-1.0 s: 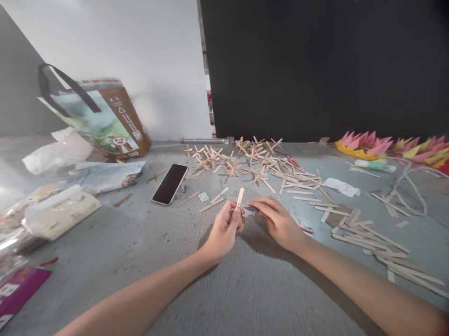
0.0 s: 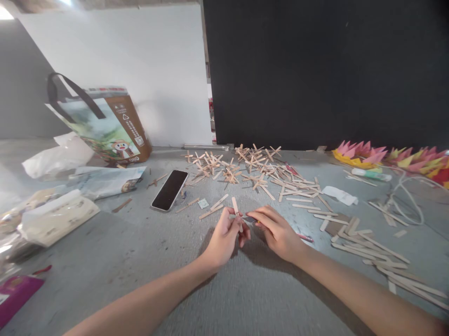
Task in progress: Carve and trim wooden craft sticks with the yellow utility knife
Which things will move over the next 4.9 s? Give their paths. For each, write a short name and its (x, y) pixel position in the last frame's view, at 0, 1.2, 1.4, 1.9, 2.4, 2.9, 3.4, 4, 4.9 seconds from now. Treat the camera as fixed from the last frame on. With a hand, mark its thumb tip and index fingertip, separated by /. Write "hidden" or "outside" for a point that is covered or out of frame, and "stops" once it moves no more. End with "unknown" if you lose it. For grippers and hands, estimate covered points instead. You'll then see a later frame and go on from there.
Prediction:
wooden craft stick: (236, 207) (233, 207) (235, 209) (236, 210) (238, 211) (235, 211) (233, 207) (241, 206) (246, 208)
yellow and black utility knife: (254, 220) (252, 227) (251, 216) (250, 221) (250, 223) (267, 257) (252, 220) (256, 217) (258, 217)
pink wavy pencil: (303, 237) (303, 237) (277, 268) (288, 287) stops
left hand: (242, 215)/(240, 219) (244, 218)/(230, 197) (246, 217)/(232, 198) (246, 220)/(234, 200) (245, 224)/(238, 202) (246, 224)/(236, 201) (243, 217)/(228, 195) (245, 214)/(244, 220) (245, 215)/(248, 223)
right hand: (259, 224)/(245, 217) (258, 230)/(245, 217) (257, 223)/(245, 209) (254, 225)/(244, 220) (257, 229)/(246, 225) (248, 226)/(247, 243) (261, 220)/(245, 211) stops

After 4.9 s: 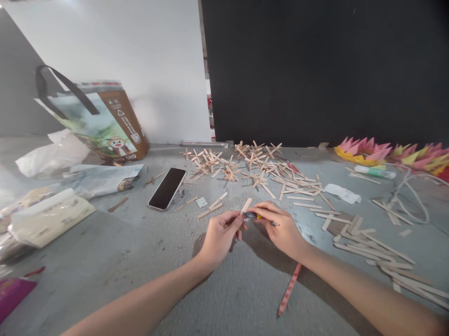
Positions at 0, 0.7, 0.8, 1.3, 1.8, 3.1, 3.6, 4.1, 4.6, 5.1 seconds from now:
left hand: (245, 215)/(247, 223) (246, 216)/(248, 229) (246, 217)/(247, 234) (248, 218)/(250, 234) (246, 219)/(246, 238) (249, 220)/(253, 234) (250, 221)/(252, 239) (250, 222)/(251, 240) stops

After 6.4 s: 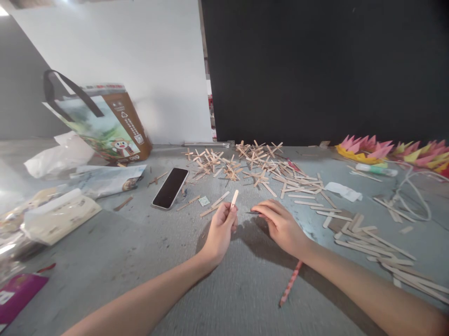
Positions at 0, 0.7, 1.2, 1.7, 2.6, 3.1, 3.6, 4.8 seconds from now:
yellow and black utility knife: (257, 213) (256, 214) (256, 214) (256, 215) (256, 215) (256, 215) (268, 254) (268, 229)
pink wavy pencil: (291, 282) (291, 282) (291, 282) (291, 282) (291, 282) (291, 282) (299, 310) (298, 307)
right hand: (264, 214)/(251, 212) (263, 214)/(251, 213) (263, 215)/(250, 213) (263, 215)/(250, 213) (262, 216)/(250, 213) (262, 216)/(250, 214) (251, 223)/(253, 242) (256, 225)/(249, 227)

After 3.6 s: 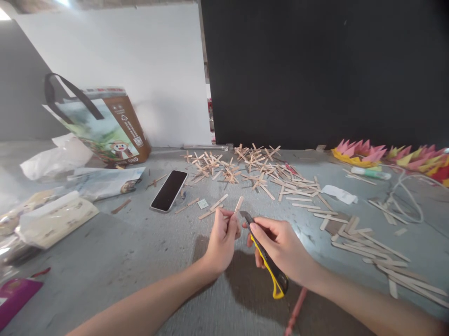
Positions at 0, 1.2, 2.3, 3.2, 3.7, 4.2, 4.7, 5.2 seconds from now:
wooden craft stick: (239, 205) (240, 205) (248, 212) (248, 214) stops
yellow and black utility knife: (267, 256) (266, 231) (265, 224) (262, 220) stops
left hand: (236, 215)/(234, 221) (234, 211)/(239, 221) (241, 217)/(240, 225) (243, 219)/(241, 227) (242, 219)/(240, 228) (247, 222)/(244, 229) (246, 224)/(243, 233) (246, 224)/(243, 233)
right hand: (249, 225)/(252, 244) (255, 227)/(248, 229) (259, 225)/(246, 217) stops

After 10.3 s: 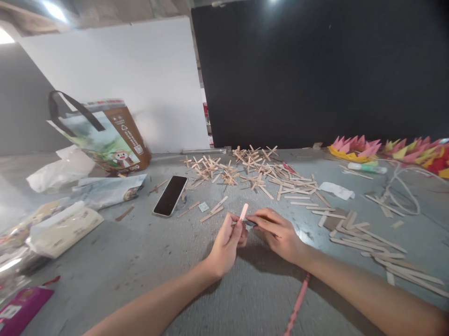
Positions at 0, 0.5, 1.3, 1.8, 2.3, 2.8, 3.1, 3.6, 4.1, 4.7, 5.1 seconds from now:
left hand: (242, 221)/(240, 230) (243, 221)/(241, 235) (244, 226)/(244, 238) (244, 226)/(241, 239) (245, 226)/(243, 240) (247, 228)/(246, 241) (242, 224)/(239, 238) (241, 223)/(241, 237) (243, 225)/(244, 238) (244, 225)/(244, 238) (244, 222)/(247, 234)

